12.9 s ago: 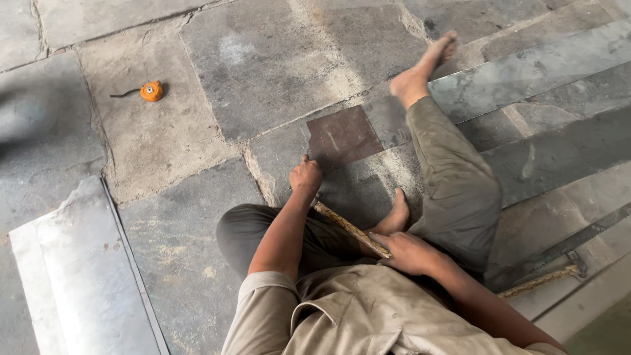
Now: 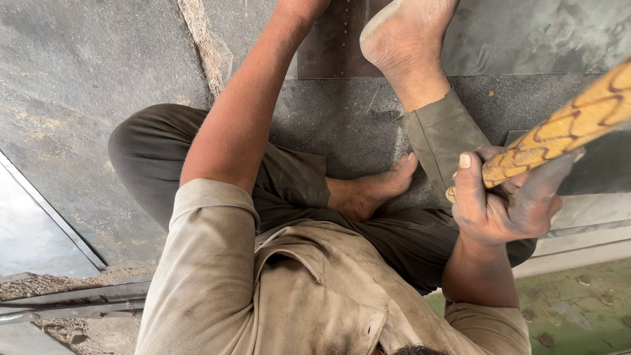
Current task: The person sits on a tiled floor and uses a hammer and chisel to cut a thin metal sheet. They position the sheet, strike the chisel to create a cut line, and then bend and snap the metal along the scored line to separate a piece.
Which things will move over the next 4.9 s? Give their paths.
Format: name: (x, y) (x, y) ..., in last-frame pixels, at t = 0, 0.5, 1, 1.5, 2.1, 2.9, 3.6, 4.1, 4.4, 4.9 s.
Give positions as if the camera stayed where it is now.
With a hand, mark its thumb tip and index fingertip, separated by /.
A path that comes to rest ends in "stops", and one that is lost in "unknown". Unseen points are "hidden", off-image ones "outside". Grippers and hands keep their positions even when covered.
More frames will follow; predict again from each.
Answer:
hammer with yellow patterned handle: (557, 130) (411, 63) (349, 214) stops
rusty brown square plate: (335, 44) (335, 44) (335, 44) (335, 44) (425, 4) (516, 148) stops
long dark grey metal sheet: (532, 37) (532, 37) (532, 37) (532, 37) (532, 37) (491, 29) (503, 22) (508, 51) (512, 37) (529, 12)
small dark metal chisel: hidden hidden outside (219, 34) outside outside hidden hidden hidden hidden
right hand: (472, 159)/(578, 148) (405, 148)/(432, 103) (353, 265)/(360, 224) (409, 263)/(424, 217) (421, 25)/(427, 13) (445, 71)/(471, 62) (481, 30)/(499, 51) (622, 78)/(582, 73) (564, 77)/(557, 72) (529, 42)/(518, 57)

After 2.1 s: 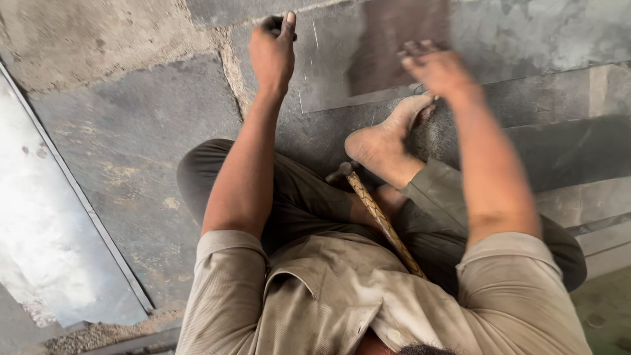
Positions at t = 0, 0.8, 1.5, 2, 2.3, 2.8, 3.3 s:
rusty brown square plate: (399, 44) (506, 135) stops
long dark grey metal sheet: (513, 37) (461, 53) (467, 60) (479, 80) (480, 70) (487, 49) (496, 62)
small dark metal chisel: (282, 29) (314, 21) hidden hidden hidden hidden hidden
left hand: (292, 15)/(291, 31) (326, 23)/(313, 20) (359, 63)/(351, 54) (341, 96)/(347, 90) (323, 89)/(323, 86) (308, 82)/(310, 78) (309, 79)/(309, 77)
right hand: (400, 61)/(404, 56) (431, 96)/(451, 87) (448, 59)/(470, 75) (572, 69)/(542, 75) (528, 81)/(523, 80) (489, 60)/(485, 74) (407, 139)/(422, 117)

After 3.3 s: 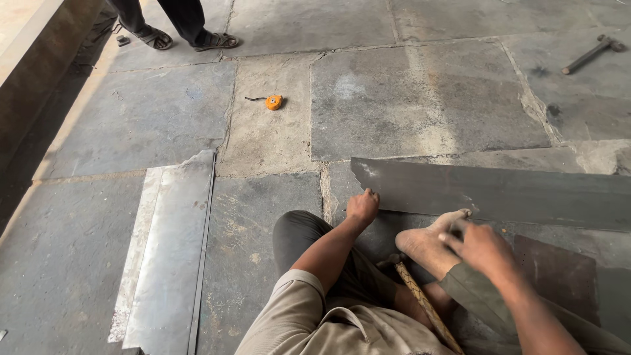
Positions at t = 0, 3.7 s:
hammer with yellow patterned handle: (422, 300) (446, 246)
long dark grey metal sheet: (503, 193) (486, 200)
right hand: (443, 239)/(457, 231) (439, 270)/(450, 247)

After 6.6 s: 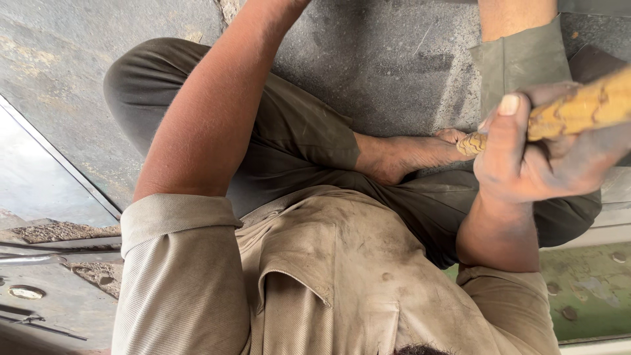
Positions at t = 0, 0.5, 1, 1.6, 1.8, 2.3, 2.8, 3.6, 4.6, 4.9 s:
hammer with yellow patterned handle: (577, 111) (429, 85) (388, 162) (379, 161) stops
long dark grey metal sheet: (596, 6) (596, 6) (596, 6) (596, 6) outside outside outside outside outside outside
small dark metal chisel: hidden outside (352, 45) (352, 115) (352, 115) hidden hidden hidden hidden hidden
right hand: (505, 94)/(516, 93) (416, 123)/(449, 63) (377, 188)/(390, 147) (380, 249)/(397, 209) (455, 257)/(494, 203) outside outside/(609, 1) outside outside outside

